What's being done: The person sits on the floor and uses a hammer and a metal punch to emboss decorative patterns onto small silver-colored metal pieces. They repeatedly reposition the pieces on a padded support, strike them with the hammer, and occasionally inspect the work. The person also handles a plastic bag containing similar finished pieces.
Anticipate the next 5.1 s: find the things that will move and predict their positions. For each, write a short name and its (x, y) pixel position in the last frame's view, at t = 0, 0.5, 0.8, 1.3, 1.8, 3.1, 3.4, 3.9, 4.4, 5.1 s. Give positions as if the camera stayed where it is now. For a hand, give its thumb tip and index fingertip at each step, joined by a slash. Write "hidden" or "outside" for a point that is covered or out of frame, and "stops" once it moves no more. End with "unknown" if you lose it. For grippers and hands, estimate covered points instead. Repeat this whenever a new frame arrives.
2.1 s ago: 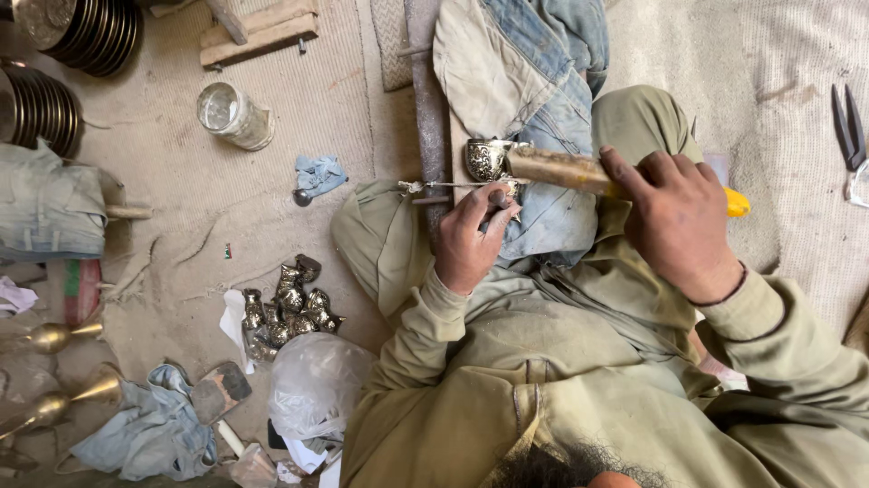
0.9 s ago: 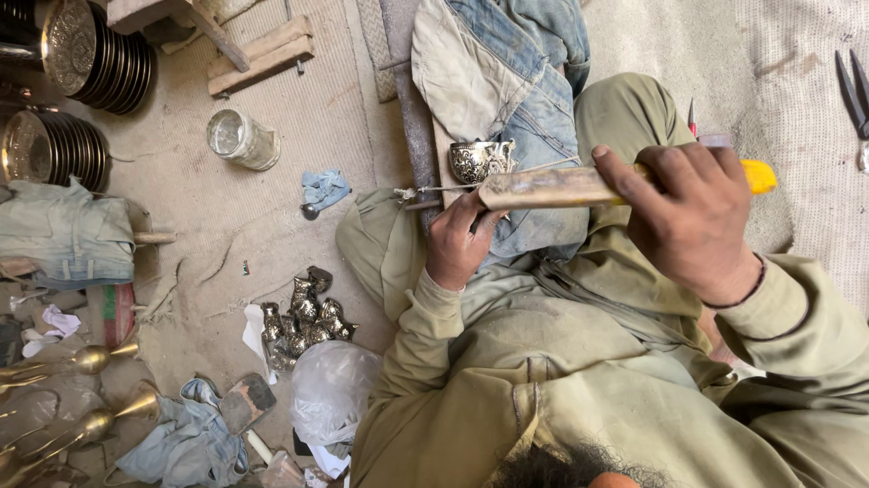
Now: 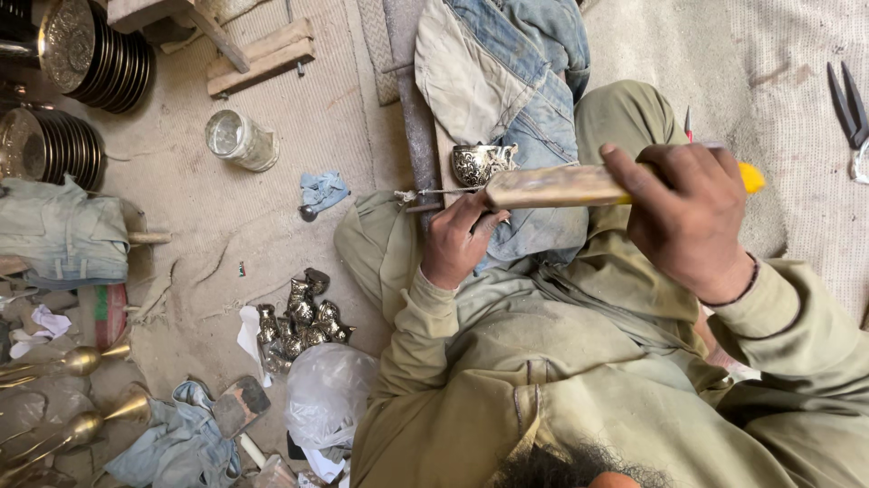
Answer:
wooden striking stick with yellow handle: (618, 184) (616, 183) (611, 180) (609, 179) (614, 192) (592, 193) (584, 203) (597, 135) (584, 106) (594, 85)
metal punch: hidden (499, 209) (495, 204) (494, 205) (492, 205) (509, 194) (501, 183) (487, 163) (504, 153) (504, 150)
small embossed silver jug: (482, 168) (482, 168) (482, 168) (482, 168) (482, 168) (504, 169) (504, 162) (493, 159) stops
left hand: (505, 214)/(496, 186) (506, 215)/(500, 191) (504, 213)/(495, 195) (499, 208)/(485, 184) (509, 211)/(493, 188) (510, 205)/(505, 183) (511, 199)/(508, 175) (516, 174)/(500, 154) (528, 169)/(505, 145) (531, 171)/(505, 137)
right hand: (639, 190)/(609, 148) (640, 190)/(605, 152) (639, 188)/(601, 151) (645, 174)/(599, 138) (641, 192)/(628, 144) (549, 237)/(558, 209) (544, 243)/(549, 214) (620, 192)/(597, 136) (626, 100)/(559, 86) (630, 82)/(586, 66)

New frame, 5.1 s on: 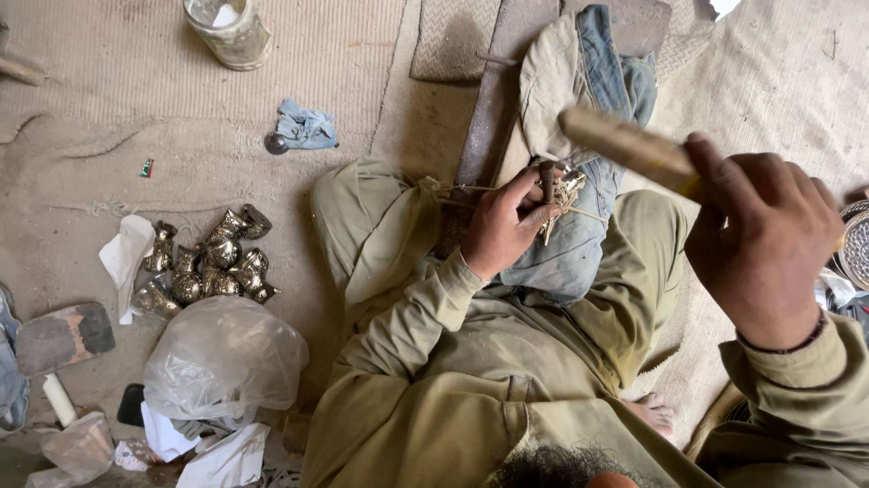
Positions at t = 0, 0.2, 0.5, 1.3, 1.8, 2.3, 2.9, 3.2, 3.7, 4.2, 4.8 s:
wooden striking stick with yellow handle: (686, 172) (687, 182) (690, 195) (693, 186) (686, 205) (684, 195) (696, 197) (680, 202) (702, 263) (690, 245) (704, 246)
metal punch: (547, 180) (553, 185) (554, 182) (551, 186) (552, 194) (547, 196) (546, 192) (548, 198) (570, 199) (574, 206) (580, 203)
left hand: (560, 209)/(555, 170) (562, 211)/(554, 175) (564, 213)/(557, 177) (562, 216)/(556, 186) (562, 220)/(555, 193) (559, 222)/(553, 200) (561, 221)/(555, 203) (562, 223)/(553, 209) (576, 228)/(582, 194) (580, 230)/(581, 207) (582, 227)/(585, 203)
right hand: (715, 185)/(690, 156) (710, 190)/(682, 171) (727, 199)/(703, 163) (739, 206)/(708, 170) (713, 192)/(692, 173) (709, 202)/(685, 183) (720, 200)/(703, 183) (716, 200)/(689, 184) (680, 281)/(715, 261) (727, 244)/(698, 216) (748, 259)/(717, 229)

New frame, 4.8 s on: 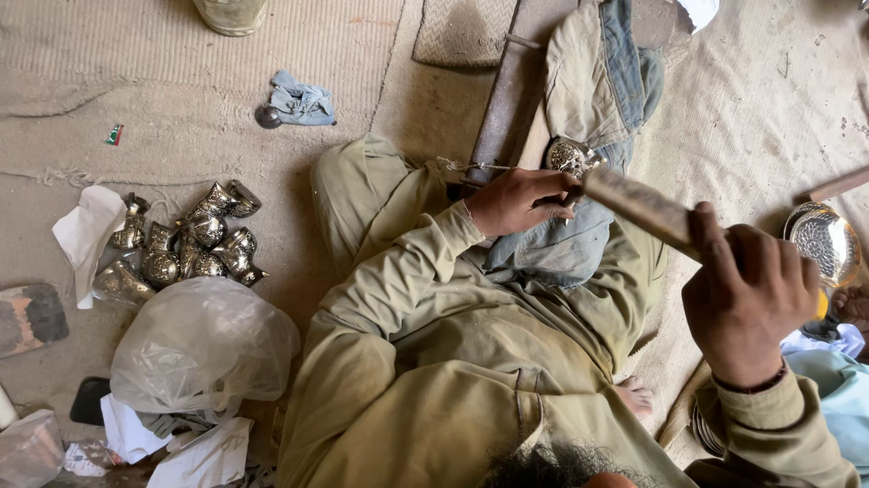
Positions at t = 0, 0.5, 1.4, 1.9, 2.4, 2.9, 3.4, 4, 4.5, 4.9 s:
wooden striking stick with yellow handle: (693, 235) (688, 234) (678, 228) (651, 212) (573, 191) (584, 202) (577, 228) (636, 231) (625, 228) (617, 219)
metal punch: (572, 194) (570, 191) (551, 171) (541, 159) (538, 171) (533, 182) (551, 191) (544, 190) (536, 189) (534, 184)
small embossed silver jug: (572, 163) (572, 163) (572, 163) (572, 163) (554, 179) (570, 176) (563, 174) stops
left hand: (572, 217)/(577, 194) (570, 213)/(576, 192) (560, 213)/(572, 198) (543, 179)/(541, 167) (525, 189)/(533, 159) (538, 203)/(541, 178) (543, 215)/(555, 180) (536, 211)/(549, 180) (531, 210)/(541, 182) (527, 207)/(540, 177)
right hand: (729, 246)/(707, 218) (719, 240)/(708, 211) (706, 231)/(689, 198) (624, 226)/(648, 201) (550, 205)/(573, 201) (557, 233)/(583, 205) (590, 255)/(597, 214) (638, 249)/(665, 217) (642, 251)/(649, 209) (634, 235)/(639, 210)

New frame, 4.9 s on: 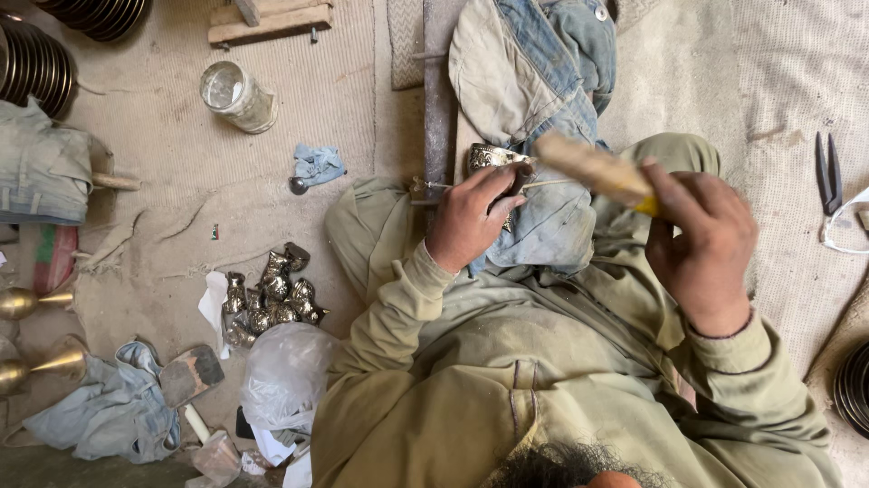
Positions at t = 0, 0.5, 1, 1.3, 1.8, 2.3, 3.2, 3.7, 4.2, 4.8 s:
wooden striking stick with yellow handle: (627, 186) (626, 192) (632, 175) (620, 188) (628, 165) (645, 172) (669, 150) (654, 184) (547, 203) (564, 150)
metal punch: (520, 176) (513, 179) (513, 179) (510, 188) (518, 182) (521, 178) (527, 178) (514, 196) (500, 222) (492, 212)
small embossed silver jug: (494, 165) (494, 165) (494, 165) (494, 165) (494, 165) (494, 165) (494, 165) (494, 165) (496, 201) (495, 169)
left hand: (522, 202)/(522, 169) (521, 198)/(515, 169) (521, 202)/(515, 168) (521, 201)/(517, 173) (522, 206)/(517, 171) (527, 204)/(524, 168) (528, 208)/(531, 169) (518, 214)/(520, 186) (508, 241)/(498, 217) (494, 221)/(491, 201)
right hand: (663, 197)/(648, 169) (662, 204)/(629, 168) (647, 200)/(648, 157) (659, 189)/(617, 153) (634, 192)/(641, 148) (675, 182)/(639, 149) (659, 179)/(658, 146) (691, 198)/(653, 167) (532, 254)/(543, 224) (534, 201)/(559, 178)

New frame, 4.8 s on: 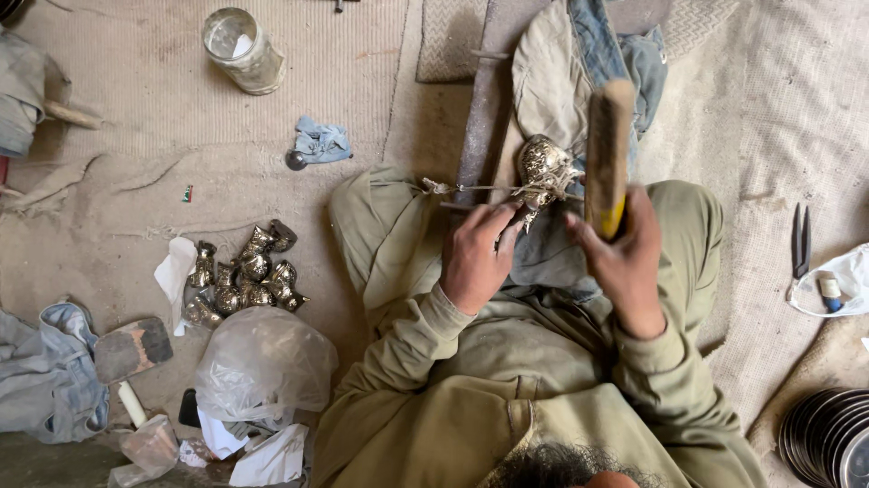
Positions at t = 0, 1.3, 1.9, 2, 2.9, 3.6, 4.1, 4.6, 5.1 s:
wooden striking stick with yellow handle: (606, 165) (589, 230) (643, 183) (646, 137) (647, 144) (653, 173) (651, 187) (689, 201) (664, 228)
metal punch: (517, 217) (504, 230) (517, 150) (514, 148) (519, 148) (521, 168) (521, 175) (527, 179) (527, 132)
small embossed silver jug: (542, 174) (545, 174) (545, 174) (545, 174) (545, 174) (545, 174) (545, 174) (545, 174) (563, 180)
knotted string: (543, 188) (545, 235) (551, 227) stops
left hand: (517, 225)/(518, 205) (511, 237)/(513, 227) (531, 178)/(525, 144) (533, 174)/(525, 141) (535, 177)/(527, 155) (538, 188)/(527, 170) (535, 192)/(526, 169) (535, 197)/(527, 179) (541, 166)/(554, 163)
right hand: (565, 212)/(594, 193) (567, 275)/(591, 255) (671, 199)/(665, 156) (684, 187)/(677, 138) (679, 136)/(643, 113) (687, 171)/(656, 152) (681, 185)/(663, 164) (710, 216)/(709, 168) (646, 261)/(673, 230)

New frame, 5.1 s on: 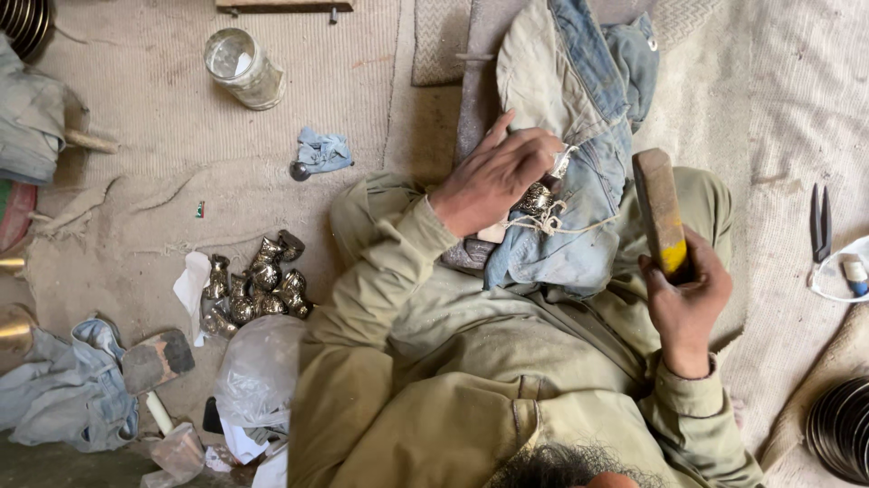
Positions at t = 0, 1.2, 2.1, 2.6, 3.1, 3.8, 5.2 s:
wooden striking stick with yellow handle: (663, 220) (616, 166) (684, 203) (767, 146) (753, 163) (745, 184) hidden
metal punch: (513, 133) hidden (565, 128) (577, 122) (581, 126) (586, 137) (613, 152)
small embossed silver jug: (546, 179) (564, 182) (579, 178) (586, 177) (586, 177) (586, 177) hidden
left hand: (531, 166)/(542, 162) (561, 202)/(527, 156) (589, 147)/(579, 123) (600, 146)/(580, 105) (599, 152)/(585, 113) (602, 157)/(586, 125) (626, 182)/(619, 143)
right hand: (647, 254)/(671, 221) (574, 197)/(594, 173) (651, 239)/(667, 215) (796, 200)/(811, 138) (786, 176)/(762, 144) (774, 195)/(748, 162) unknown

